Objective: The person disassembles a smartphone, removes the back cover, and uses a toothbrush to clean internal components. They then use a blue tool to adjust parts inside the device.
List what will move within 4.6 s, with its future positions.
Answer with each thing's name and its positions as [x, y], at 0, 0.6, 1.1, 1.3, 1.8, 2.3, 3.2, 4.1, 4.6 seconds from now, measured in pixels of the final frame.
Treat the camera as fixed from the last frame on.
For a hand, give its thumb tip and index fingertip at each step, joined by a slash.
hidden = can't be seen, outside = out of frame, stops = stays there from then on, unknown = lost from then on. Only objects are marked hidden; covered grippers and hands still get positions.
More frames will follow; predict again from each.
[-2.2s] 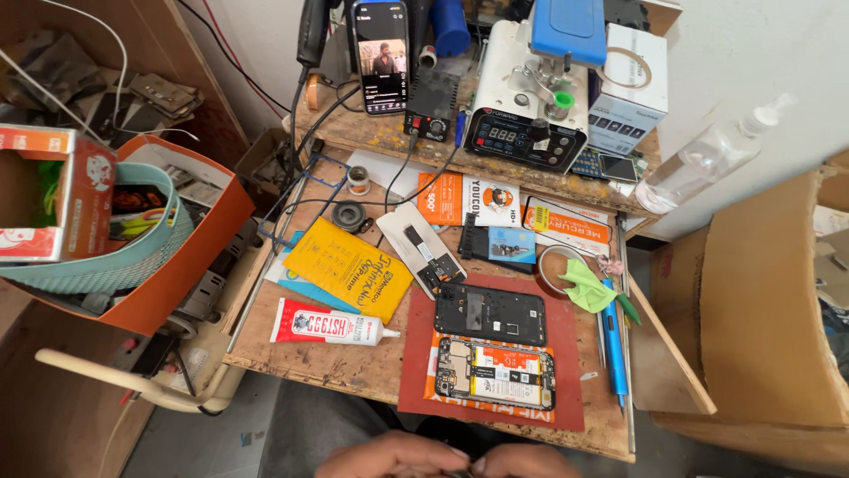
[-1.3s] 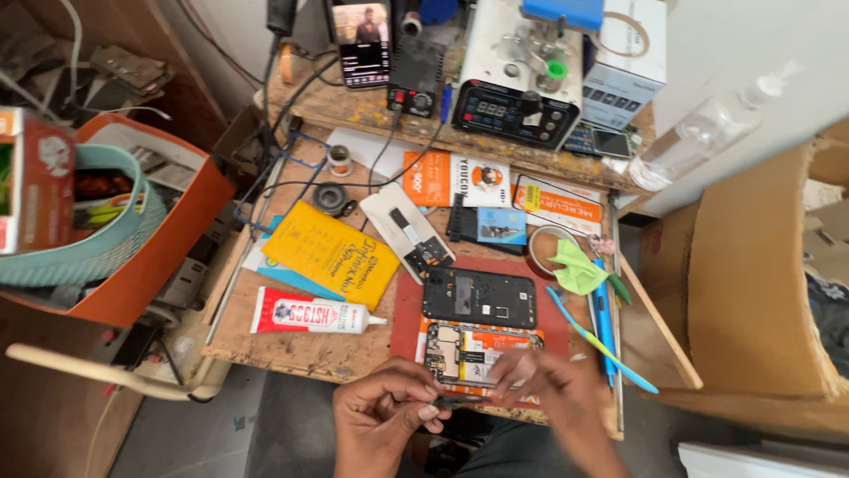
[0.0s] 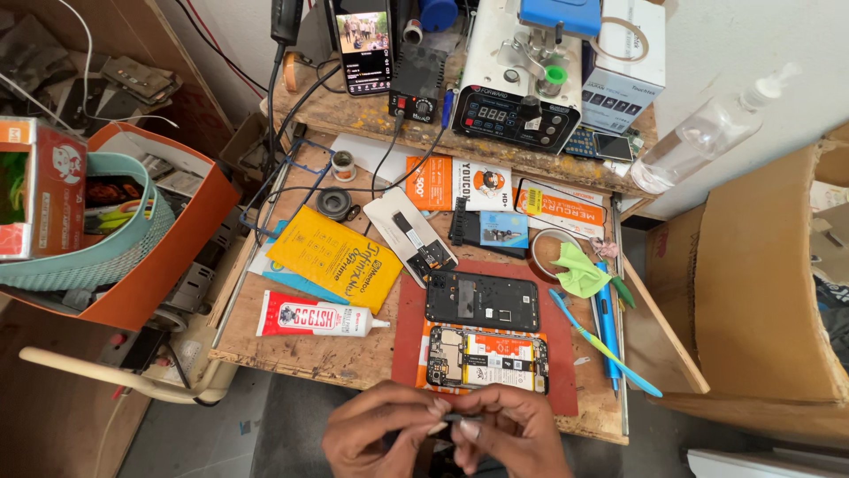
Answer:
small black phone speaker module: [459, 418] [457, 420] [518, 392] [576, 344] [548, 372] [541, 372] stops
left hand: [436, 416]/[435, 408] [447, 434]/[444, 412] [477, 460]/[464, 385] [500, 451]/[489, 376] [519, 437]/[520, 371] [519, 430]/[521, 368] [524, 432]/[534, 376] [520, 434]/[534, 379] [517, 435]/[538, 384]
right hand: [466, 428]/[459, 410] [477, 410]/[464, 413] [543, 388]/[538, 370] [598, 342]/[595, 329] [563, 352]/[554, 345] [549, 352]/[540, 348] [542, 357]/[528, 339] stops

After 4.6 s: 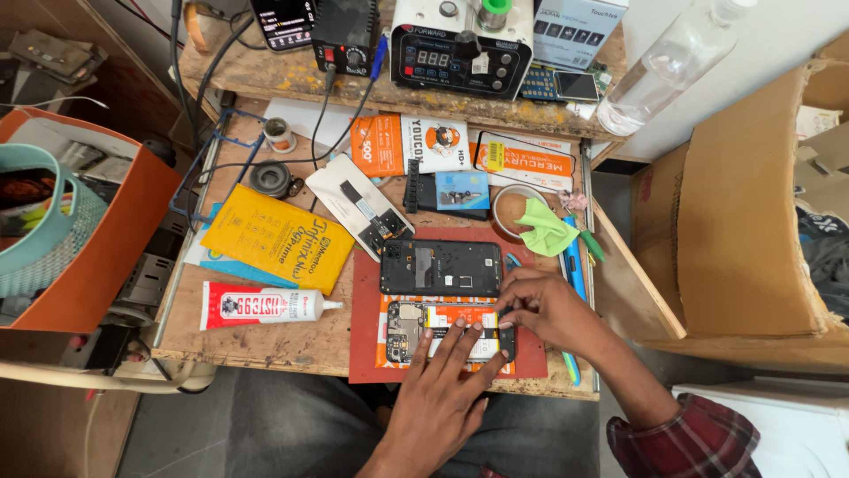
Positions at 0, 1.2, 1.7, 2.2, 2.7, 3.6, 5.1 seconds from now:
right hand: [505, 324]/[500, 311] [509, 307]/[502, 306] [506, 310]/[504, 307] [504, 312]/[506, 308] [505, 311]/[506, 307] [505, 348]/[504, 327] [504, 311]/[511, 312]

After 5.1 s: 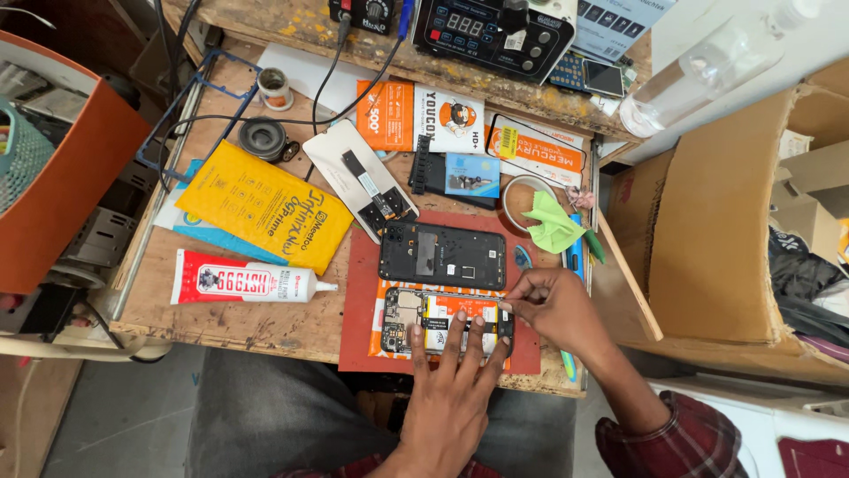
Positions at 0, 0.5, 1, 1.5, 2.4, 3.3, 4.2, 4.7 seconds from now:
small black phone speaker module: [505, 329] [507, 326] [506, 328] [507, 332] [506, 331] [509, 329] [535, 381] [530, 403]
left hand: [478, 396]/[501, 340] [502, 399]/[498, 356] [504, 392]/[501, 350] [508, 388]/[499, 357] [505, 389]/[495, 367] [502, 387]/[503, 345] [502, 387]/[504, 357] [511, 383]/[511, 371]
right hand: [505, 303]/[512, 305] [520, 302]/[512, 298] [514, 313]/[510, 304] [521, 310]/[519, 303] [520, 305]/[512, 298] [517, 320]/[513, 304] [554, 395]/[561, 388] [552, 447]/[562, 424]

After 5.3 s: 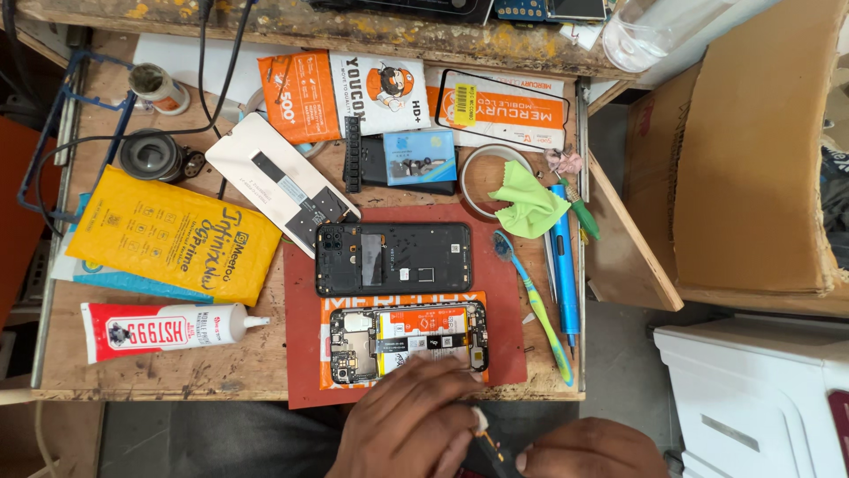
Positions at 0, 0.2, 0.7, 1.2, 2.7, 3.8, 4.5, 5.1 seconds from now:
small black phone speaker module: [494, 449] [480, 463] [462, 475] hidden [519, 435] hidden [478, 332] [472, 325]
left hand: [470, 432]/[467, 412] [455, 476]/[473, 414] outside/[465, 468] outside/[470, 470] [462, 311]/[454, 312] [457, 322]/[449, 312] [449, 398]/[452, 332] [442, 399]/[448, 335]
right hand: [537, 477]/[537, 464] outside/[534, 472] outside/[537, 477] outside [563, 456]/[558, 445] [550, 395]/[547, 392] [489, 307]/[481, 299] [481, 302]/[475, 295]

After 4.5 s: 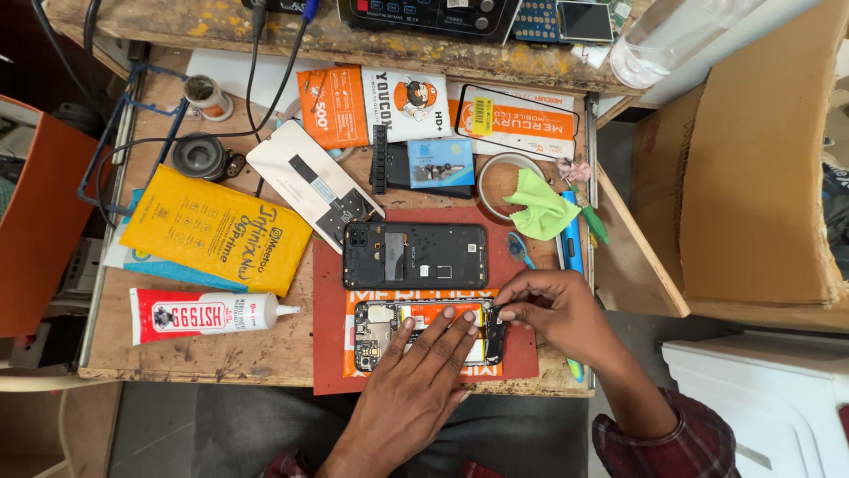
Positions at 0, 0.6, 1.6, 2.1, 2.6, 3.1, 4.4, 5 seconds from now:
left hand: [468, 395]/[471, 331] [460, 398]/[466, 334] [468, 408]/[478, 346] [465, 401]/[476, 348] [477, 387]/[475, 354] [477, 382]/[472, 349] [474, 395]/[484, 359] [476, 395]/[486, 359]
right hand: [505, 310]/[497, 302] [497, 306]/[491, 299] [490, 316]/[491, 297] [494, 311]/[486, 302] stops

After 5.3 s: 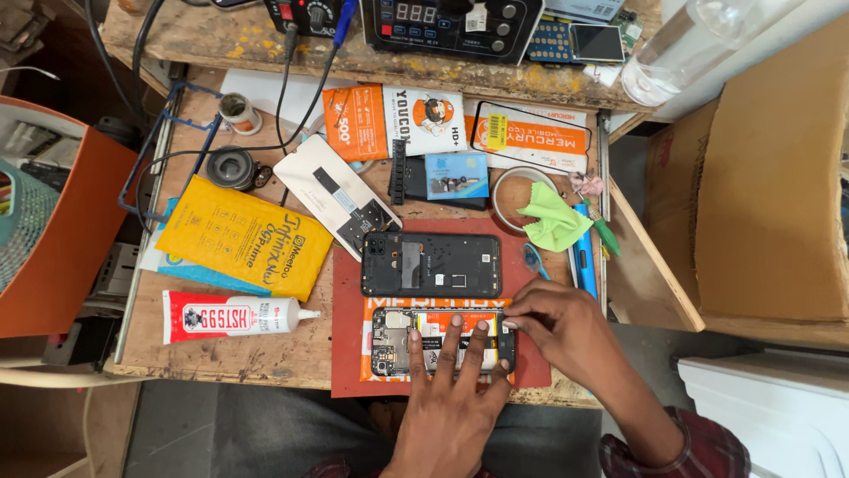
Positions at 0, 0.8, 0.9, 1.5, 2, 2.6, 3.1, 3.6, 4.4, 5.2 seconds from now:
blue electric screwdriver: [584, 266] [584, 266] [584, 266] [584, 266] [584, 266] [584, 266] [581, 268] [685, 274] [558, 216] [542, 216]
left hand: [494, 400]/[501, 365] [493, 401]/[501, 369] [493, 404]/[502, 370] [492, 414]/[493, 379] [492, 418]/[490, 380] [473, 421]/[499, 369] [471, 408]/[495, 362] [433, 287]/[432, 277] [421, 263]/[416, 256] [480, 274]/[468, 274]
right hand: [514, 319]/[510, 310] [512, 312]/[510, 306] [514, 311]/[510, 305] [526, 356]/[512, 323] [512, 354]/[503, 328] [523, 348]/[527, 308] [573, 270]/[599, 261] [706, 262]/[676, 252] [561, 213]/[589, 188] [542, 213]/[575, 188]

